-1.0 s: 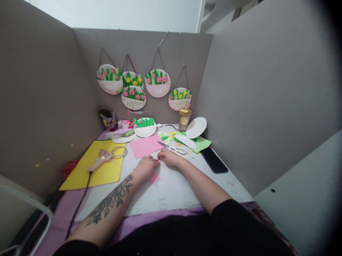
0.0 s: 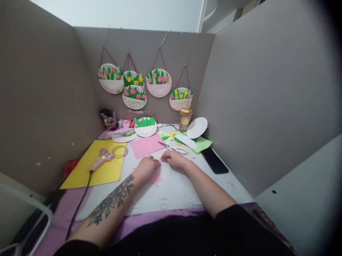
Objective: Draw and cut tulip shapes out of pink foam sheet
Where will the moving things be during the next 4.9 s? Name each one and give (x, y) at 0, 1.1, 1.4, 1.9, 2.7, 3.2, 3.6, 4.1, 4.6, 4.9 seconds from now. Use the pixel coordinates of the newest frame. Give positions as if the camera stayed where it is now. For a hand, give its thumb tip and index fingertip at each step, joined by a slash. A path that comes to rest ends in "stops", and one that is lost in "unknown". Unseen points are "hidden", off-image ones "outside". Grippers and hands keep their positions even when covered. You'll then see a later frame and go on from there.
thin roll of double-sided tape: (120, 151) (120, 151) (120, 151) (120, 151) (120, 151) (120, 151) (126, 149) (158, 148) (160, 153) (161, 157)
left hand: (157, 167)/(158, 170) (155, 167)/(157, 170) (156, 168)/(156, 171) (156, 168)/(157, 170) (153, 168)/(159, 170) (133, 150)/(137, 147) (125, 150)/(126, 150) (155, 155)/(154, 156) (155, 157)/(155, 158) (157, 156)/(157, 158)
right hand: (167, 159)/(161, 160) (164, 163)/(162, 165) (163, 163)/(164, 166) (164, 163)/(164, 167) (166, 160)/(160, 160) (167, 159)/(161, 159) (167, 158)/(160, 158) (164, 150)/(162, 143) (166, 149)/(163, 148) (161, 153)/(158, 152)

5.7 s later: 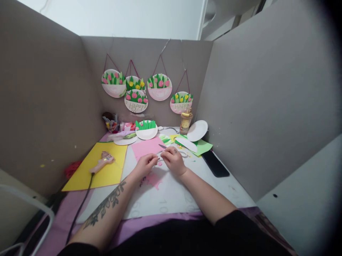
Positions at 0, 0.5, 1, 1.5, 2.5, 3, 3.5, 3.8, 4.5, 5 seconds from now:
thin roll of double-sided tape: (161, 156) (161, 154) (145, 150) (132, 154) stops
left hand: (158, 158)/(159, 163) (158, 159)/(159, 162) (146, 153)/(148, 156) (157, 162)/(159, 162) (157, 162)/(157, 163) (157, 157)/(158, 160) stops

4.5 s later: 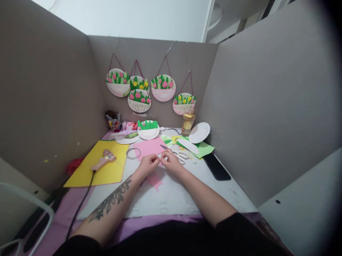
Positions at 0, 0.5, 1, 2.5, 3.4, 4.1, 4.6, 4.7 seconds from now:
right hand: (162, 159)/(162, 160) (162, 158)/(162, 159) (163, 160)/(162, 161) (161, 159)/(161, 162) (167, 156)/(166, 155) (162, 158)/(163, 159) (160, 159)/(162, 162) (160, 159)/(162, 163)

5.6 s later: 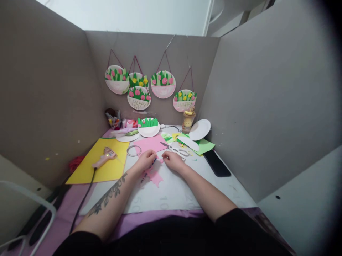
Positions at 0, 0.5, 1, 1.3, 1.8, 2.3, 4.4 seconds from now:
right hand: (166, 159)/(162, 157) (165, 160)/(161, 161) (166, 160)/(163, 160) (168, 161)/(163, 161) (169, 161)/(163, 161) (168, 162)/(162, 162) (166, 164)/(162, 166)

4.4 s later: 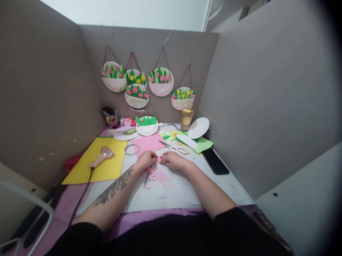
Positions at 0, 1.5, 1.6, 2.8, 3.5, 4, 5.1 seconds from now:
thin roll of double-sided tape: (132, 149) (161, 150) (161, 150) (159, 151) (132, 154) stops
left hand: (155, 160)/(157, 160) (155, 153)/(154, 155) (155, 154)/(155, 155) (157, 154)/(157, 158) (150, 154)/(149, 156) (153, 157)/(153, 159) (158, 156)/(158, 162)
right hand: (165, 163)/(160, 165) (164, 149)/(162, 147) (164, 149)/(161, 147) (161, 154)/(159, 156) (166, 161)/(162, 158) (164, 160)/(162, 158) (163, 154)/(164, 149)

